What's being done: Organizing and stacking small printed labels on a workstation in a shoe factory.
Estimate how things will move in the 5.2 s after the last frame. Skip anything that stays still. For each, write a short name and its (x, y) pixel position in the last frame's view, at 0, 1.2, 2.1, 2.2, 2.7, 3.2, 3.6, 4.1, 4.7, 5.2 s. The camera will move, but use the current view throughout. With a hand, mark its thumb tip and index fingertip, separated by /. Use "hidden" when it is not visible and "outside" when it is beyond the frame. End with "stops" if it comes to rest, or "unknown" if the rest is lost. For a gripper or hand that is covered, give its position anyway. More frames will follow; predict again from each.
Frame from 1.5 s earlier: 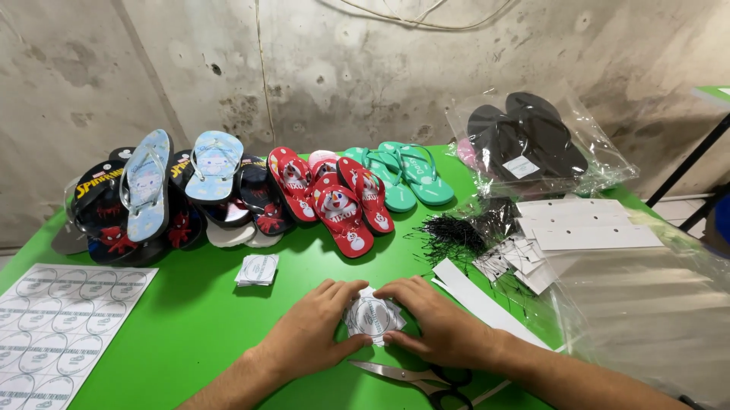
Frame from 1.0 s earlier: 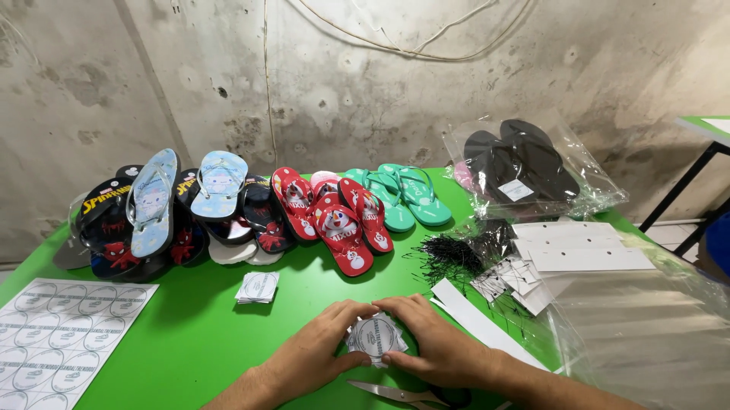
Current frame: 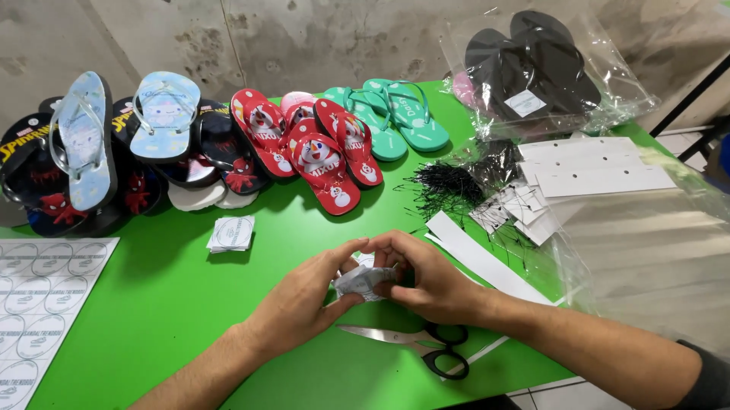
bunch of printed paper labels: (366, 281) (371, 278) (373, 282) (375, 280) (372, 273) (379, 272) (385, 265) (388, 261) (385, 265) (379, 263)
left hand: (360, 298)/(363, 243) (351, 293)/(330, 272) (349, 290)/(346, 272) (348, 289)/(346, 273) (351, 289)/(347, 256) (348, 305)/(348, 252) (355, 315)/(355, 283) (353, 302)/(356, 273) (341, 266)/(360, 276) (365, 302)/(372, 305)
right hand: (383, 287)/(367, 255) (381, 286)/(379, 275) (375, 296)/(361, 249) (376, 296)/(362, 246) (369, 289)/(363, 248) (379, 280)/(374, 264) (388, 270)/(381, 261) (385, 266)/(383, 260) stops

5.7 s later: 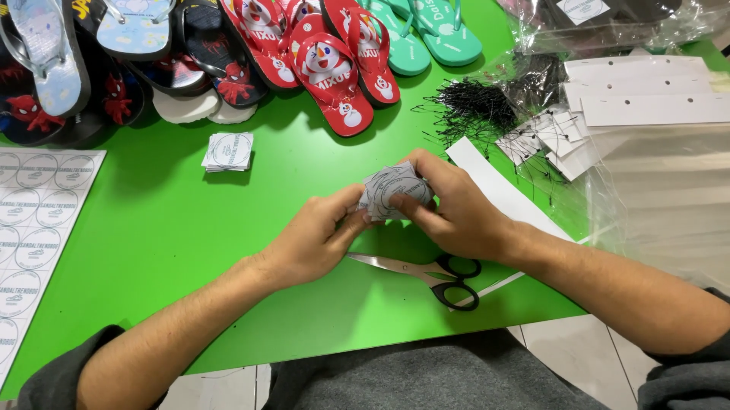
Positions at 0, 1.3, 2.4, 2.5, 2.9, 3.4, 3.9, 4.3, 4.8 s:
bunch of printed paper labels: (395, 191) (390, 191) (386, 197) (387, 198) (382, 196) (389, 192) (389, 185) (388, 187) (377, 210)
left hand: (362, 214)/(375, 210) (363, 215)/(392, 178) (362, 219)/(386, 171) (363, 222)/(390, 172) (366, 237)/(398, 177) (375, 236)/(379, 163) (373, 232)/(386, 165) (373, 228)/(373, 155) (378, 215)/(401, 183)
right hand: (393, 196)/(400, 182) (398, 201)/(394, 188) (391, 198)/(391, 183) (389, 199)/(391, 185) (394, 198)/(394, 188) (396, 197)/(395, 186) (397, 193)/(398, 180) (400, 190)/(397, 179) (379, 214)/(376, 198)

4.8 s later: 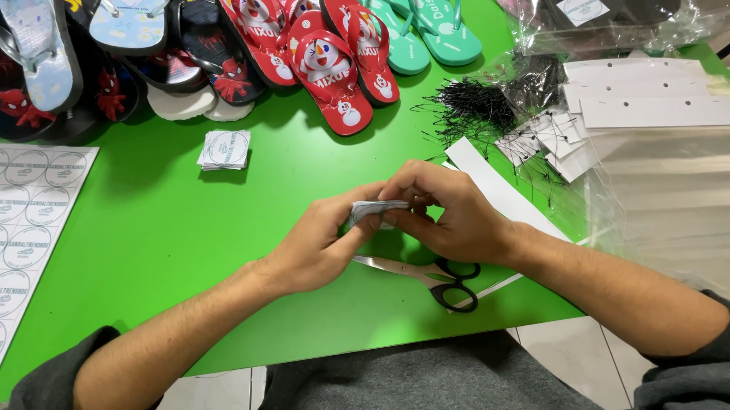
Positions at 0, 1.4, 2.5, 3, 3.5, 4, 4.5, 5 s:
bunch of printed paper labels: (378, 211) (249, 130) (232, 141) (236, 137) (331, 180) (371, 199) (377, 193) (373, 203)
small stack of printed paper labels: (225, 150) hidden (231, 148) (234, 145) (332, 191) (368, 210) (355, 210) (368, 211)
left hand: (379, 215)/(403, 183) (241, 143)/(238, 125) (251, 150)/(201, 132) (255, 156)/(215, 122) (354, 199)/(324, 168) (370, 199)/(365, 190) (337, 229)/(353, 161) (346, 226)/(362, 147)
right hand: (380, 214)/(377, 199) (381, 226)/(373, 169) (388, 226)/(374, 175) (387, 227)/(373, 177) (379, 228)/(364, 179) (378, 220)/(362, 191) (392, 203)/(378, 170) (386, 208)/(368, 170)

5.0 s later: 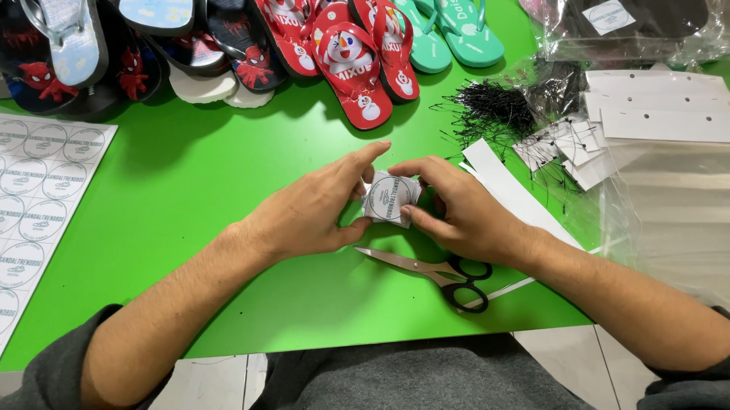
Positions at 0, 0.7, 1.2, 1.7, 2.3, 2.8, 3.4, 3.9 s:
bunch of printed paper labels: (391, 198) (392, 204) (394, 209) (398, 209) (398, 210) (398, 207) (402, 215) (406, 213)
small stack of printed paper labels: (389, 205) (390, 209) (394, 214) (398, 214) (399, 214) (399, 213) (403, 219) (408, 216)
left hand: (362, 220)/(385, 142) (373, 227)/(393, 139) (375, 222)/(402, 148) (377, 219)/(403, 156) (377, 221)/(404, 155) (376, 219)/(403, 160) (388, 234)/(390, 213) (397, 219)/(390, 214)
right hand: (404, 204)/(389, 165) (408, 216)/(396, 170) (406, 222)/(393, 175) (405, 224)/(398, 173) (403, 226)/(392, 164) (403, 220)/(390, 171) (425, 202)/(408, 181) (428, 212)/(409, 192)

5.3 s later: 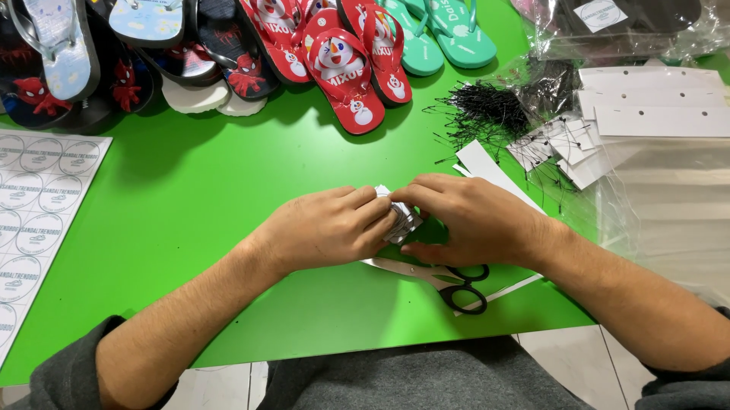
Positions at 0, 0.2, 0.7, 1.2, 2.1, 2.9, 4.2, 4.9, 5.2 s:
bunch of printed paper labels: (399, 216) (399, 218) (398, 217) (399, 219) (409, 224) (401, 203) (393, 236) (387, 237) (387, 241)
small stack of printed paper labels: (401, 220) (401, 221) (399, 221) (400, 223) (410, 227) (397, 205) (391, 239) (384, 239) (384, 242)
left hand: (386, 224)/(374, 223) (385, 224)/(375, 223) (387, 225)/(377, 219) (384, 217)/(375, 222) (383, 222)/(394, 221) (430, 235)/(400, 149) (384, 183)/(421, 243) (374, 177)/(413, 233) (378, 174)/(428, 239)
right hand: (405, 246)/(401, 205) (406, 240)/(403, 207) (405, 229)/(401, 209) (406, 239)/(405, 211) (403, 220)/(393, 201) (419, 225)/(415, 204) (387, 287)/(390, 212) (384, 271)/(390, 222) (386, 265)/(391, 226)

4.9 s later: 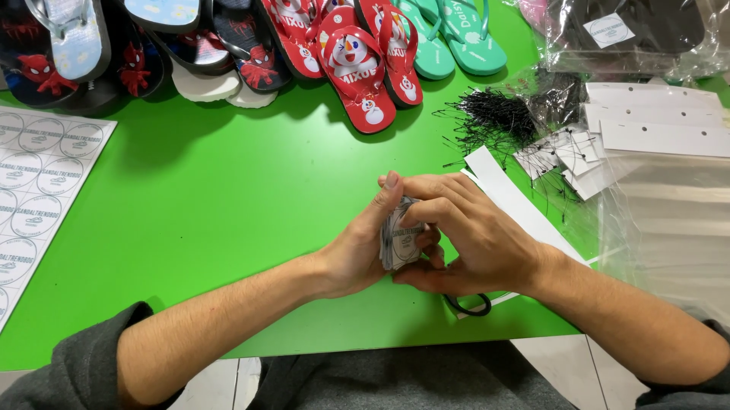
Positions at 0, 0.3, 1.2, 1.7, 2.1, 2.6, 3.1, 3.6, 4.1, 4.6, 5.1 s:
bunch of printed paper labels: (403, 237) (401, 241) (408, 235) (408, 238) (411, 243) (413, 243) (406, 233) (408, 238) (408, 239) (411, 235) (422, 219)
small stack of printed paper labels: (399, 238) (399, 242) (406, 237) (406, 241) (410, 244) (413, 245) (405, 236) (406, 239) (407, 241) (408, 237) (422, 222)
left hand: (394, 176)/(428, 234) (396, 173)/(442, 241) (408, 186)/(452, 231) (403, 183)/(444, 251) (409, 200)/(447, 235) (406, 199)/(443, 255) (380, 176)/(458, 201) (378, 177)/(466, 199) (398, 185)/(448, 229) (395, 180)/(443, 231) (421, 213)/(433, 198)
right hand: (396, 270)/(408, 221) (399, 265)/(408, 226) (402, 259)/(410, 218) (408, 253)/(412, 235) (407, 245)/(413, 231) (402, 258)/(399, 222) (395, 263)/(408, 233) (400, 261)/(417, 238) (398, 256)/(422, 245) (407, 246)/(430, 246) (411, 241)/(427, 227)

